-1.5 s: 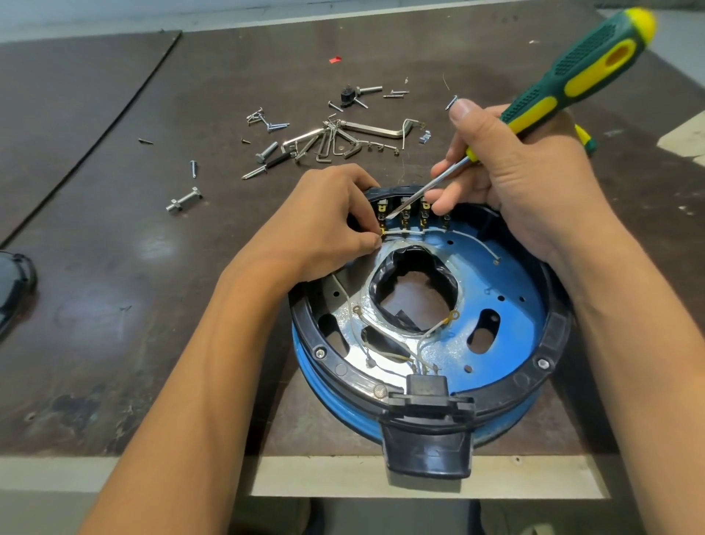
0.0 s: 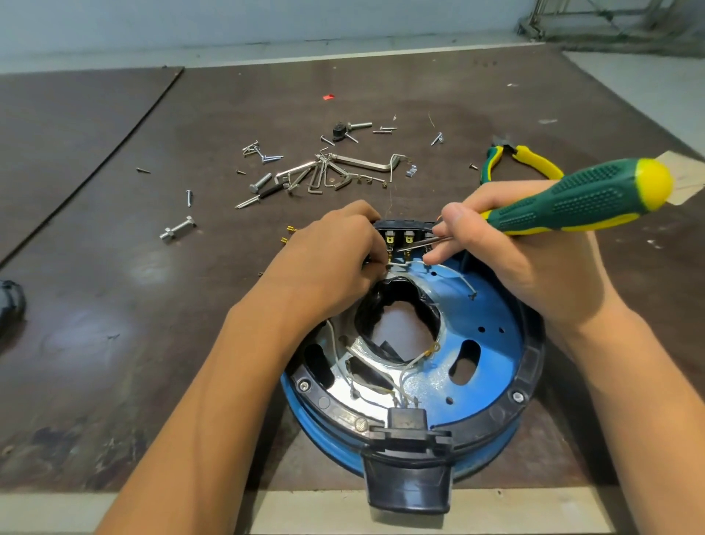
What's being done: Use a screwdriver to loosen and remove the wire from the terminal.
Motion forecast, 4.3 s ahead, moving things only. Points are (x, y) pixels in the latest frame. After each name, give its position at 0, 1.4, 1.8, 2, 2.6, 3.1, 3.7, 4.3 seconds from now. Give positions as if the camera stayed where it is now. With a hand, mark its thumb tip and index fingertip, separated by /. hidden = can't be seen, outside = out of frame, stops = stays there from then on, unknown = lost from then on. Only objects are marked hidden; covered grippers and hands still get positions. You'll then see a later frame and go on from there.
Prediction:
green and yellow screwdriver: (529, 215) (507, 188) (522, 176) (530, 171) (533, 168) (510, 216) (532, 181) (534, 193)
right hand: (446, 200)/(443, 234) (421, 191)/(435, 229) (438, 177)/(447, 220) (446, 172)/(452, 213) (455, 169)/(463, 199) (423, 207)/(433, 250) (455, 173)/(456, 211) (451, 179)/(454, 218)

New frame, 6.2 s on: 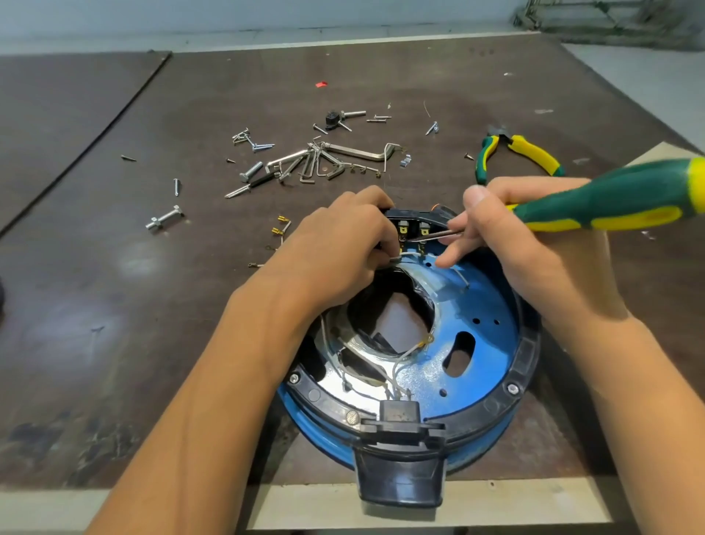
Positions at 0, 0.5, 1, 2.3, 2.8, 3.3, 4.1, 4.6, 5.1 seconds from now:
green and yellow screwdriver: (556, 212) (555, 210) (554, 209) (564, 186) (575, 210) (564, 190) (560, 160) (541, 153) (553, 155)

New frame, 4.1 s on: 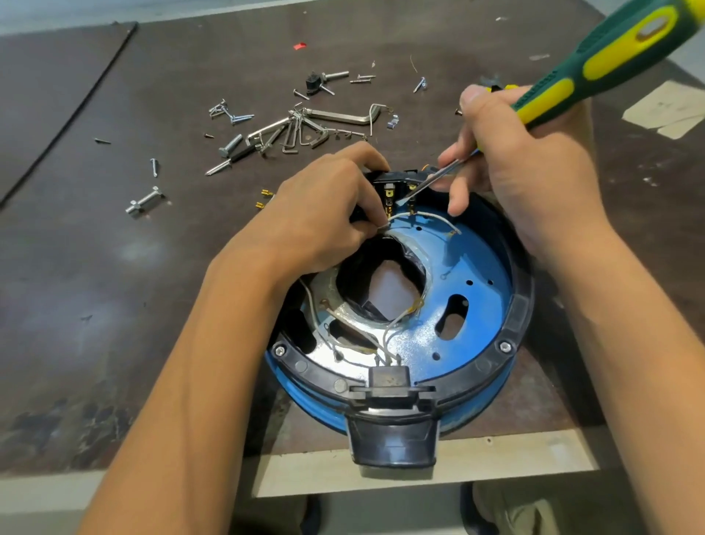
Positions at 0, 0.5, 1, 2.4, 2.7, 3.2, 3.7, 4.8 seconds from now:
green and yellow screwdriver: (551, 96) (530, 90) (543, 91) (564, 172) (595, 173) (588, 165) (576, 192) (560, 137)
left hand: (367, 226)/(391, 227) (367, 226)/(389, 226) (364, 226)/(390, 228) (390, 219)/(408, 222) (393, 221)/(413, 223) (393, 221)/(411, 222) (396, 218)/(415, 222) (397, 222)/(409, 223)
right hand: (462, 94)/(457, 142) (458, 86)/(462, 132) (461, 93)/(461, 144) (485, 148)/(476, 202) (518, 126)/(495, 180) (504, 132)/(489, 188) (485, 146)/(472, 209) (469, 120)/(473, 187)

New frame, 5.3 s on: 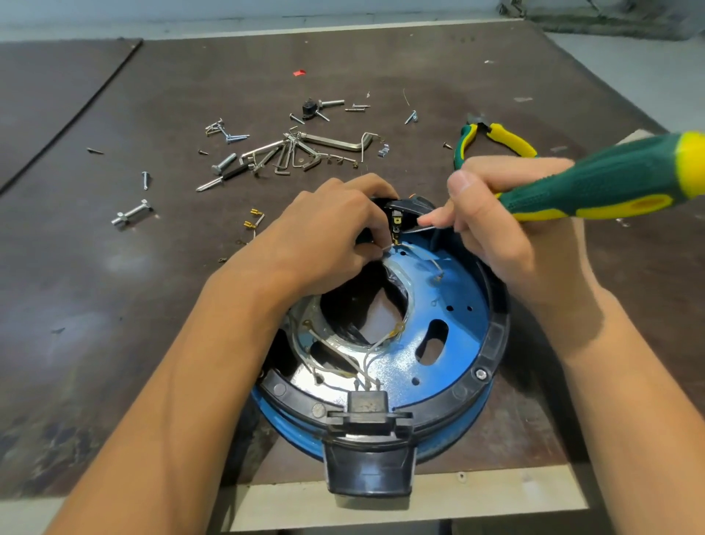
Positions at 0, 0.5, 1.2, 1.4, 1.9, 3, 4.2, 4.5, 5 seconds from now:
green and yellow screwdriver: (542, 199) (517, 190) (546, 169) (547, 169) (587, 178) (612, 225) (623, 253) outside outside
round blue and black cooker base: (380, 334) (383, 334) (382, 332) (381, 333) (378, 337) (372, 339) (362, 298) (354, 300) (345, 303)
black power socket with white wires: (368, 409) (368, 409) (368, 409) (368, 409) (368, 409) (368, 409) (368, 409) (359, 344) hidden
left hand: (381, 251)/(391, 252) (377, 253)/(389, 251) (379, 255)/(391, 263) (380, 261)/(389, 261) (389, 236)/(394, 230) (332, 248)/(368, 191) (340, 236)/(360, 235) (361, 327)/(387, 304) (342, 351)/(370, 305)
right hand: (453, 163)/(461, 229) (440, 169)/(449, 225) (469, 141)/(449, 213) (469, 136)/(446, 208) (521, 129)/(500, 189) (537, 175)/(510, 237) (536, 188)/(500, 236) (611, 359)/(550, 426) (440, 462)/(430, 461)

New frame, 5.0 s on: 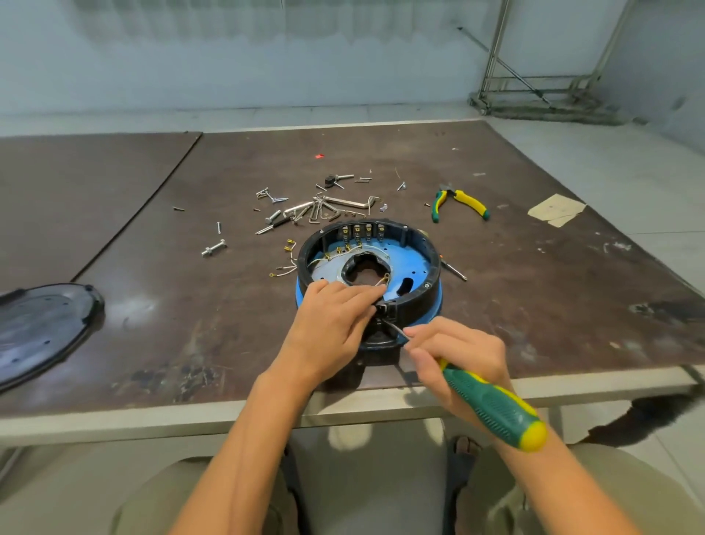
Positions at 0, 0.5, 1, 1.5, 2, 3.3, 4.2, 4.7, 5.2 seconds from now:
green and yellow screwdriver: (468, 387) (447, 404) (435, 327) (424, 372) (396, 354) (401, 316) (401, 306) (408, 287) (474, 317)
left hand: (369, 308)/(382, 288) (371, 307)/(387, 287) (370, 306)/(386, 288) (369, 303)/(384, 281) (366, 305)/(382, 283) (364, 304)/(382, 283) (366, 304)/(384, 291) (369, 305)/(379, 297) (375, 289)/(380, 268)
right hand: (419, 331)/(417, 352) (398, 345)/(407, 371) (386, 301)/(407, 337) (381, 334)/(389, 351) (357, 325)/(367, 352) (364, 307)/(366, 327) (368, 301)/(363, 319) (370, 291)/(377, 316) (414, 290)/(437, 334)

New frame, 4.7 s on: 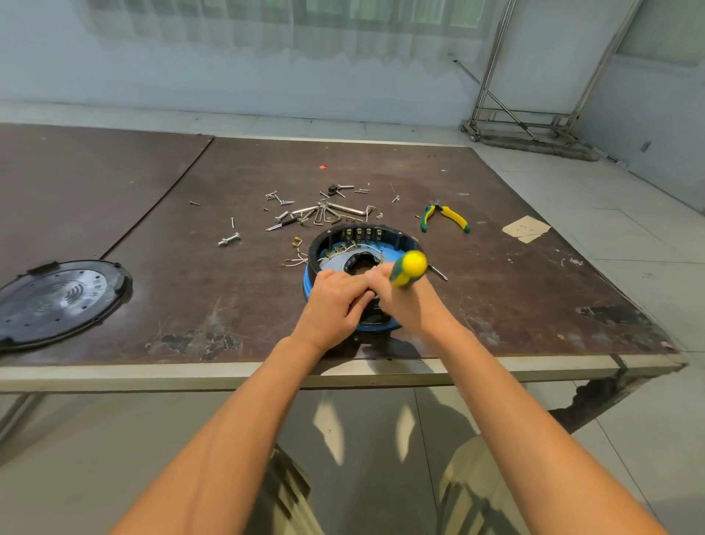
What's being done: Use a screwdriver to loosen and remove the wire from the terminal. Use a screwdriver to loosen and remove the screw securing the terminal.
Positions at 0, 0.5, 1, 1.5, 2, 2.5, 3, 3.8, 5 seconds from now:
green and yellow screwdriver: (401, 274) (450, 295) (482, 278) (430, 282) (418, 286) (418, 290) (438, 295) (435, 305) (450, 291)
round blue and black cooker base: (365, 278) (371, 277) (371, 275) (366, 272) (362, 271) (379, 269) (364, 281) (356, 285) (340, 279)
black power socket with white wires: hidden (371, 283) (311, 165) (282, 261) (266, 278) stops
left hand: (368, 290)/(376, 284) (374, 277)/(378, 261) (304, 179)/(309, 160) (272, 269)/(282, 253) (274, 277)/(273, 257) (380, 279)/(378, 284) (348, 259)/(347, 269) (334, 280)/(331, 301) (393, 303)/(375, 275)
right hand: (371, 276)/(376, 295) (406, 275)/(421, 306) (441, 246)/(452, 282) (400, 263)/(407, 274) (390, 277)/(396, 279) (392, 275)/(404, 284) (411, 285)/(413, 281) (411, 301)/(406, 285) (418, 279)/(416, 268)

